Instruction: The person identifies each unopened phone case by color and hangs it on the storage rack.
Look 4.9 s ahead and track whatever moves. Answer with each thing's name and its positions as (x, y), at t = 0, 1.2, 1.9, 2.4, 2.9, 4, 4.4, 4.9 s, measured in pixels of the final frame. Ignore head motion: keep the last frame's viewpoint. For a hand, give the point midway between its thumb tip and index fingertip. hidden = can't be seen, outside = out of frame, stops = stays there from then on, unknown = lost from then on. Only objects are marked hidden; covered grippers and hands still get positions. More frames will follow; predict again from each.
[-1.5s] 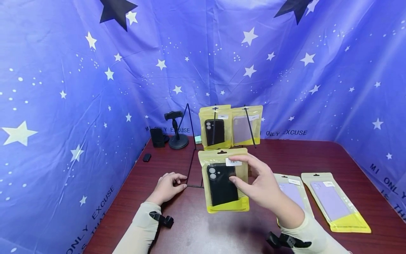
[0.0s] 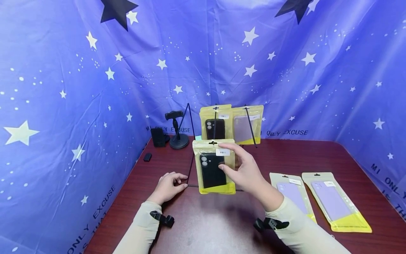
black phone case in yellow pouch: (214, 168) (211, 146) (215, 139) (215, 135) stops
right hand: (223, 157) (221, 136) (222, 127) (222, 127) (223, 130) (251, 148) (266, 155) (293, 152)

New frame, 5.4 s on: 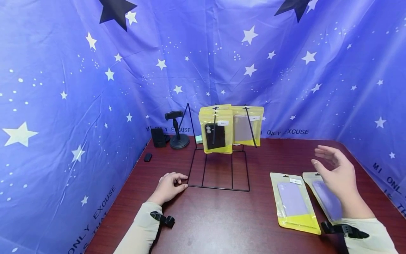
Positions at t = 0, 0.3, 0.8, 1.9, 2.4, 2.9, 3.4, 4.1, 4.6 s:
purple phone case in yellow pouch: (332, 201) (332, 201) (332, 201) (333, 201) (334, 200) (334, 201) (334, 203) (337, 199) (339, 188)
right hand: (320, 154) (327, 159) (332, 168) (334, 175) (334, 176) (336, 177) (340, 178) (353, 173) (360, 162)

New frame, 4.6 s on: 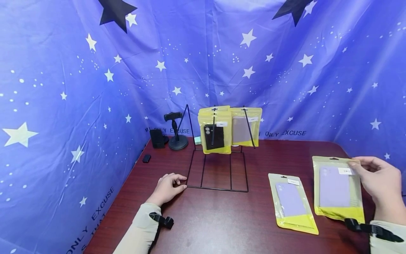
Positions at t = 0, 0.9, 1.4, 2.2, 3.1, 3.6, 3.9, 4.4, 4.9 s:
purple phone case in yellow pouch: (336, 188) (324, 162) (315, 161) (302, 167) (283, 172) (271, 174) (264, 174) (256, 170) (255, 167)
right hand: (357, 162) (346, 143) (339, 143) (330, 148) (308, 153) (293, 154) (285, 153) (275, 149) (272, 145)

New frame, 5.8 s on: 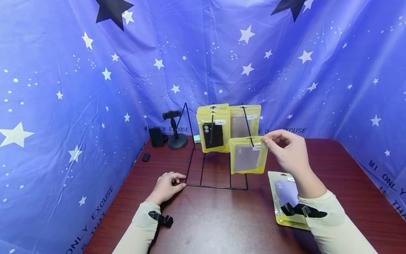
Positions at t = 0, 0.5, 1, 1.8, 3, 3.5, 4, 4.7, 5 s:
purple phone case in yellow pouch: (247, 156) (246, 148) (246, 138) (244, 129) stops
right hand: (268, 139) (267, 129) (266, 121) (263, 111) (263, 109) (266, 109) (274, 114) (290, 137) (296, 145)

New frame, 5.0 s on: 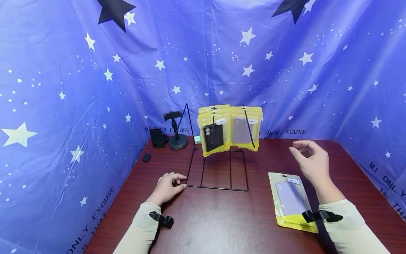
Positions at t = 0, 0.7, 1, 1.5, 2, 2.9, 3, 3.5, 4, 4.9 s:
right hand: (297, 146) (301, 167) (301, 171) (300, 176) (301, 179) (301, 181) (301, 180) (302, 181) (303, 181) (303, 174)

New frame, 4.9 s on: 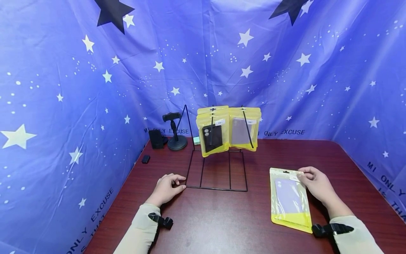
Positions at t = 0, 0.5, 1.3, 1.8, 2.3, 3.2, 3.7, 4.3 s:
purple phone case in yellow pouch: (290, 198) (291, 195) (296, 180) (300, 160) (308, 161) (293, 177) (277, 177) (262, 177)
right hand: (302, 174) (303, 175) (311, 159) (320, 139) (330, 139) (311, 155) (295, 157) (280, 156)

